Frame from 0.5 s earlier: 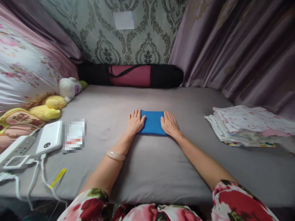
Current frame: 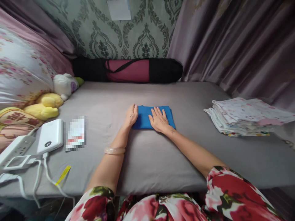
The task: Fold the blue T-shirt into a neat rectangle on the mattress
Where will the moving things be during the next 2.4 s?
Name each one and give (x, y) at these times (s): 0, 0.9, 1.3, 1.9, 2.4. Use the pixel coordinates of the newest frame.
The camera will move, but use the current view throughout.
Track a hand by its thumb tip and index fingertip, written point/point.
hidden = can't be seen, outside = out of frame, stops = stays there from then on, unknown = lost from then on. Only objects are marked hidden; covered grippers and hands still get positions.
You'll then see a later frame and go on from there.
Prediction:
left hand: (136, 106)/(136, 104) (132, 104)/(135, 105) (139, 106)/(138, 102) (146, 112)/(143, 106) (145, 109)/(141, 107)
right hand: (149, 115)/(152, 109) (136, 115)/(137, 108) (144, 113)/(144, 106) (159, 111)/(161, 105) (165, 107)/(162, 107)

